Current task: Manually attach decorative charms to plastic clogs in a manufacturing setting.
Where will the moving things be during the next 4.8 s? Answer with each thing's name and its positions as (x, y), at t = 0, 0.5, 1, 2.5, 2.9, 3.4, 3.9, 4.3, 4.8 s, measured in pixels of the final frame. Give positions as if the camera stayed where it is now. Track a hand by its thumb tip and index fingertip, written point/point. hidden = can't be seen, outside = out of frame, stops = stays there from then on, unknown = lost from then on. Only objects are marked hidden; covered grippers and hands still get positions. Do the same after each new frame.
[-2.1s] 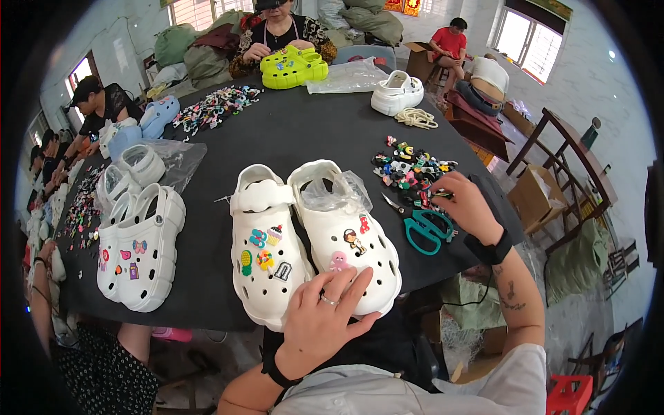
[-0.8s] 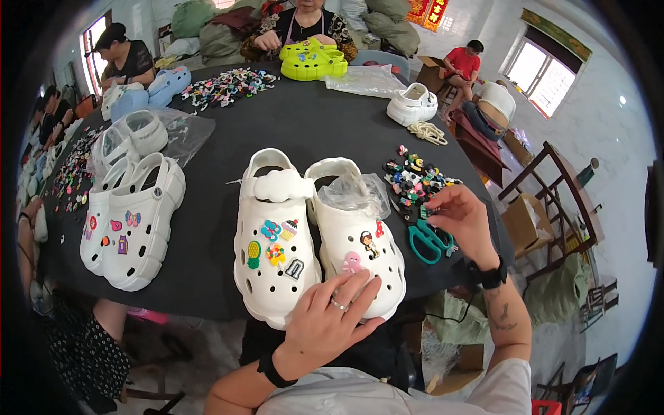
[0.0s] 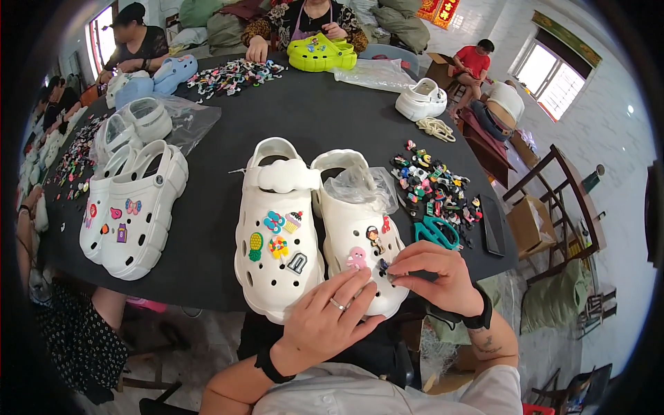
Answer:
left hand: (377, 315)/(370, 287) (374, 314)/(371, 285) (377, 316)/(370, 288) (358, 317)/(374, 288) (354, 311)/(375, 286) (354, 311)/(375, 290) (354, 310)/(371, 287) (353, 312)/(373, 291) (345, 311)/(371, 292)
right hand: (399, 284)/(393, 271) (384, 286)/(385, 262) (394, 286)/(386, 268) (396, 272)/(395, 265) (393, 275)/(399, 237) (391, 273)/(398, 230) (385, 273)/(394, 235) (379, 273)/(389, 230) (382, 271)/(386, 233)

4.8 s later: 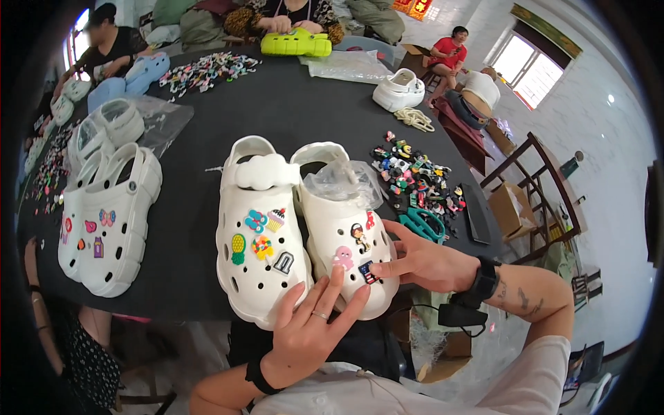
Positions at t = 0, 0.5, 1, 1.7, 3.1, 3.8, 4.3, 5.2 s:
pair of white clogs with cloud strap: (304, 230) (305, 231) (303, 233) (311, 235) (319, 241) (321, 237) (314, 236) (304, 275)
dark blue shoe charm: (368, 272) (364, 273) (355, 273) (372, 271) (372, 271) (372, 271) (372, 271) (333, 312)
left hand: (337, 311)/(362, 289) (337, 311)/(359, 288) (343, 311)/(355, 288) (247, 278)/(250, 249) (320, 246)/(326, 180) (324, 245)/(334, 173) (335, 238)/(319, 187) (335, 278)/(307, 235)
right hand: (372, 267)/(371, 227) (362, 273)/(359, 231) (352, 272)/(364, 227) (399, 249)/(391, 237) (391, 234)/(380, 242) (377, 288)/(375, 242) (371, 307)/(369, 234) (386, 260)/(380, 235)

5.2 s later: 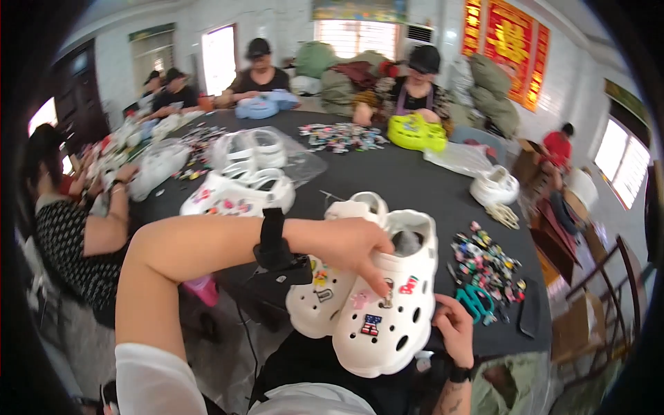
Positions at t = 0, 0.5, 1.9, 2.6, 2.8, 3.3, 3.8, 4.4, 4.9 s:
pair of white clogs with cloud strap: (363, 293) (225, 160) (178, 173) stops
dark blue shoe charm: (370, 325) (207, 184) hidden hidden hidden hidden hidden hidden hidden
left hand: (381, 297)/(376, 270) (208, 155)/(216, 131) (176, 177)/(172, 160) (337, 331)/(379, 312) (362, 340)/(412, 311) (361, 337)/(401, 309) (354, 334)/(389, 308) (323, 337)/(359, 313) (328, 341)/(355, 317)
right hand: (433, 319)/(435, 297) (432, 316)/(431, 299) (411, 317)/(412, 303) (414, 389)/(412, 385) (455, 374)/(451, 373) (437, 407)/(437, 412) (488, 373)/(486, 372) (473, 363)/(470, 366) (468, 372)/(465, 375)

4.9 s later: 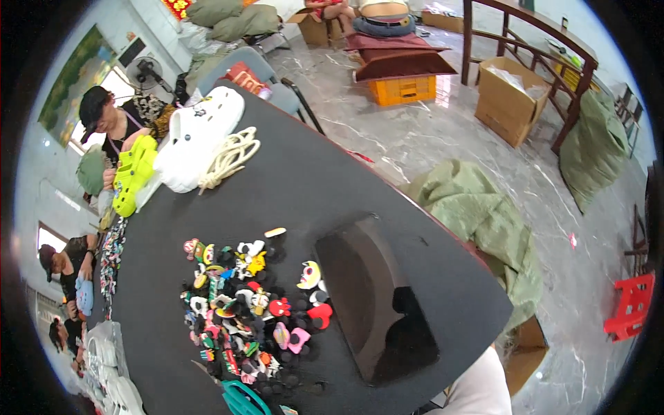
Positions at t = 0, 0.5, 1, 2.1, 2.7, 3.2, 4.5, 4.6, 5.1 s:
pair of white clogs with cartoon charms: hidden hidden hidden hidden hidden (161, 413) hidden hidden outside
clear plastic shoe bag: hidden hidden hidden hidden outside (160, 398) outside outside hidden
right hand: (446, 270)/(447, 274) (442, 260)/(443, 263) (460, 241)/(460, 242) unknown

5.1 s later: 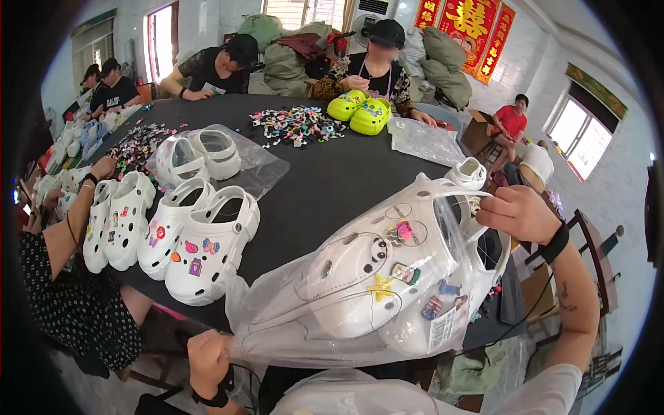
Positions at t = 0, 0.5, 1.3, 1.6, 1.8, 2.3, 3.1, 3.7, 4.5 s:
pair of white clogs with cartoon charms: (405, 270) (416, 270) (484, 199) (462, 257) (410, 290) (384, 295) (381, 289) stops
clear plastic shoe bag: (358, 285) (378, 296) (298, 297) (313, 289) (301, 280) (327, 279) (388, 258) stops
teal-handled scissors: (466, 308) (466, 308) (466, 308) (466, 308) (466, 308) (466, 308) (455, 304) (462, 320) (456, 292)
thin plastic tie string: hidden hidden hidden (463, 211) (436, 224) (420, 230) (397, 238) (395, 239) (375, 251)
left hand: (233, 350)/(231, 343) (268, 365)/(238, 304) (205, 330)/(211, 337) (196, 306)/(199, 296) (189, 292)/(185, 276) (264, 309)/(223, 273) (249, 294)/(246, 271) (415, 298)/(426, 271) (391, 264)/(405, 255)
right hand: (493, 223)/(484, 215) (494, 226)/(485, 221) (530, 189)/(527, 176) (515, 211)/(510, 202) (472, 233)/(465, 228) (403, 249)/(384, 242) (456, 317)/(464, 294) (467, 333)/(468, 304) (451, 314)/(461, 280)

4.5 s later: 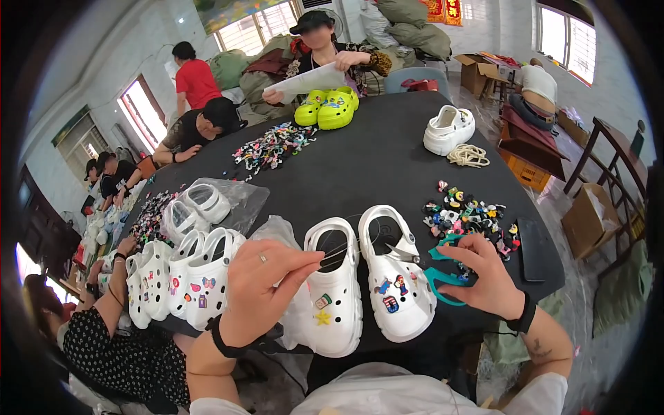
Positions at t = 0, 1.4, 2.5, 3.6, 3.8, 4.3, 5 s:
clear plastic shoe bag: (280, 254) (280, 254) (267, 278) (365, 264) (415, 280) (454, 274) (438, 303)
teal-handled scissors: (442, 268) (461, 269) (463, 275) stops
left hand: (311, 266)/(317, 254) (283, 318)/(283, 310) (267, 312)/(252, 286) (312, 335)/(305, 308) (380, 343)/(395, 320) (334, 304)/(321, 267) (401, 344)/(415, 333)
right hand: (446, 293)/(442, 253) (469, 277)/(468, 263) (536, 369)/(534, 369) (488, 302)/(500, 266) (407, 336)/(394, 310) (449, 323)/(436, 308) (382, 334)/(383, 292)

